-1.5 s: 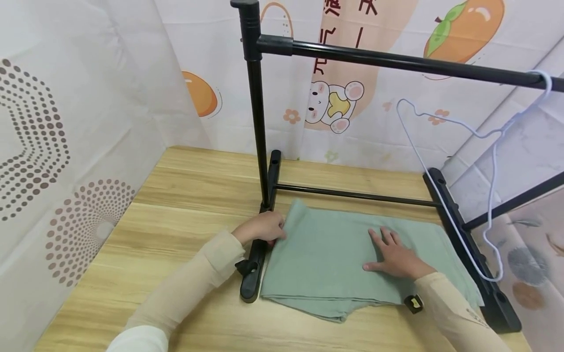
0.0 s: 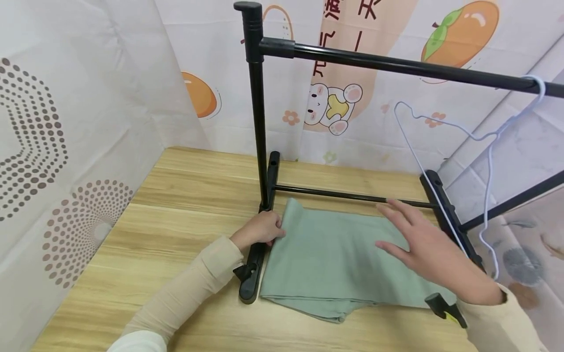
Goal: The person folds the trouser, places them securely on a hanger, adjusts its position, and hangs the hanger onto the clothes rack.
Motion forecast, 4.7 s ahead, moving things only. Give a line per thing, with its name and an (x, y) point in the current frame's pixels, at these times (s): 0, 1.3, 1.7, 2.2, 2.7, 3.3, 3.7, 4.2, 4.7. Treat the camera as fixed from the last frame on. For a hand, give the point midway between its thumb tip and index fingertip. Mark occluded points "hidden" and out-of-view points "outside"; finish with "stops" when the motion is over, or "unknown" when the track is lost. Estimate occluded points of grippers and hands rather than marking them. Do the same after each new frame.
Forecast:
light blue wire hanger: (481, 140) (476, 140) (476, 140) (470, 138) (472, 130) (476, 130) (478, 136) (474, 151) (458, 173)
right hand: (376, 225) (478, 134) (481, 136) (474, 139) (471, 129) (480, 128) (482, 137) (479, 158) (466, 186)

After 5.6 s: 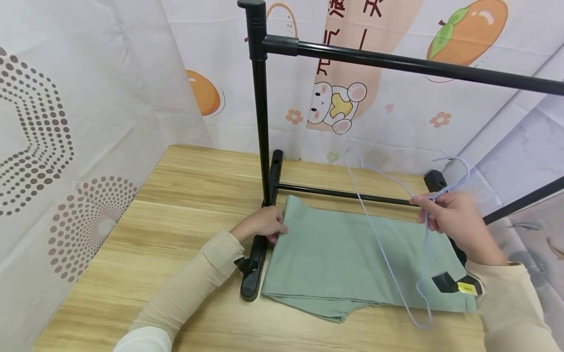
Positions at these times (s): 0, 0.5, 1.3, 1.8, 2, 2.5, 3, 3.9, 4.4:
sage green trousers: (363, 259) (364, 258) (357, 260) (363, 264) (362, 266) (359, 270) (359, 270) stops
light blue wire hanger: (414, 199) (391, 214) (366, 220) (351, 221) (346, 223) (342, 224) (340, 223) (339, 225) (338, 228)
left hand: (281, 234) (282, 232) (290, 230) (295, 229) (296, 229) (302, 228) (309, 228) (314, 281) (313, 252)
right hand: (414, 207) (389, 217) (364, 221) (349, 223) (344, 225) (338, 225) (336, 224) (334, 225) (332, 228)

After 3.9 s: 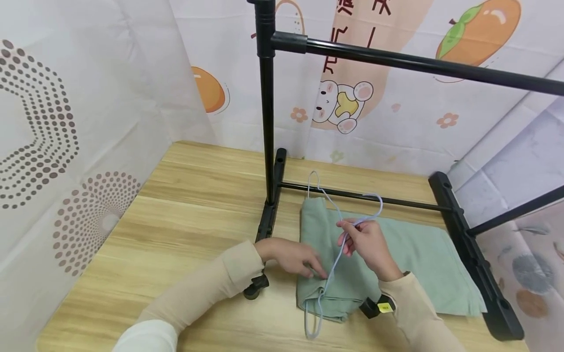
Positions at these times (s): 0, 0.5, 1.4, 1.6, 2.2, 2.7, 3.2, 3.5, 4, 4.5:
sage green trousers: (360, 274) (362, 274) (362, 276) (362, 276) (360, 275) (359, 278) (398, 256) (391, 257) stops
light blue wire hanger: (343, 225) (342, 229) (339, 227) (339, 226) (339, 227) (336, 228) (333, 232) (329, 229) (319, 223) (309, 219)
left hand: (317, 281) (316, 251) (317, 226) (315, 219) (310, 223) (311, 230) (311, 209) (306, 210) (303, 209) (303, 204)
right hand: (338, 225) (336, 228) (330, 224) (330, 224) (330, 224) (327, 236) (323, 244) (320, 241) (309, 234) (302, 238)

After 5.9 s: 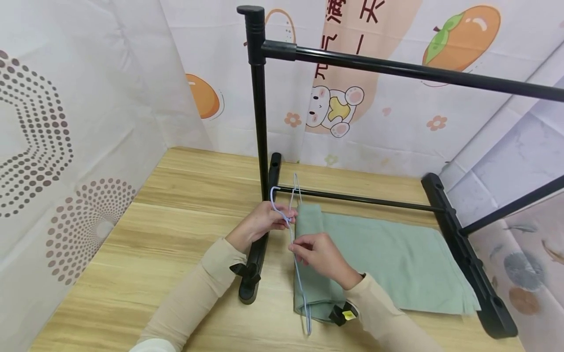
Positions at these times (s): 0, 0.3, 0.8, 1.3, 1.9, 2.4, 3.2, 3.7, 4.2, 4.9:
sage green trousers: (375, 257) (375, 257) (375, 257) (375, 257) (375, 257) (382, 252) (377, 255) (379, 253) (333, 263) (334, 234)
light blue wire hanger: (292, 225) (291, 225) (286, 223) (279, 221) (279, 222) (278, 222) (281, 220) (282, 219) stops
left hand: (293, 216) (291, 215) (289, 211) (284, 210) (284, 209) (283, 209) (287, 207) (291, 204) stops
right hand: (287, 252) (285, 252) (299, 237) (315, 223) (322, 228) (316, 247) (306, 241) (309, 232) (315, 216) (348, 187)

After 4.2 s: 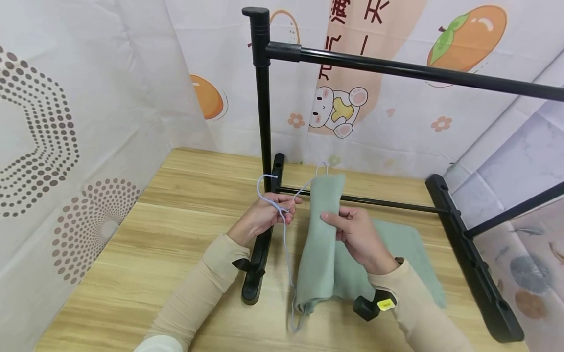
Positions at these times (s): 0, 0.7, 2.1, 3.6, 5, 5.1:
sage green trousers: (339, 264) (341, 235) (351, 249) stops
right hand: (318, 217) (352, 188) (389, 247) (381, 229) (393, 278) (393, 278)

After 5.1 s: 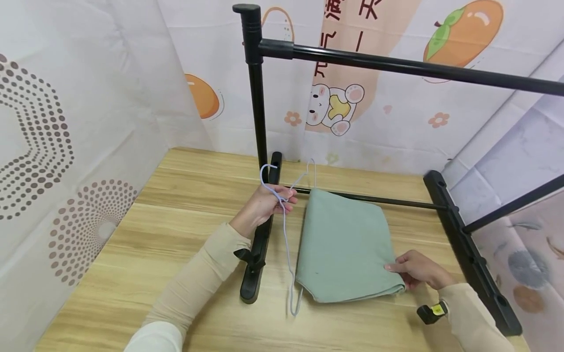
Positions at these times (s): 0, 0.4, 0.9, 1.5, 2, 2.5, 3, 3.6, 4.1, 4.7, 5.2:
sage green trousers: (345, 249) (345, 250) (345, 250) (345, 251) (342, 253) (339, 260) (349, 230) (352, 241) (355, 241) (353, 228) (340, 256)
light blue wire hanger: (284, 208) (288, 208) (292, 208) (293, 208) (297, 208) (299, 207) (302, 207) (303, 208) (307, 209) (314, 206) (321, 195)
left hand: (292, 194) (297, 194) (300, 193) (300, 192) (303, 193) (304, 193) (306, 193) (306, 191) (308, 191) (310, 187) (313, 175)
right hand: (391, 275) (393, 269) (389, 255) (372, 237) (353, 230) (326, 230) (306, 246) (296, 250) (300, 251) (311, 243) (321, 233)

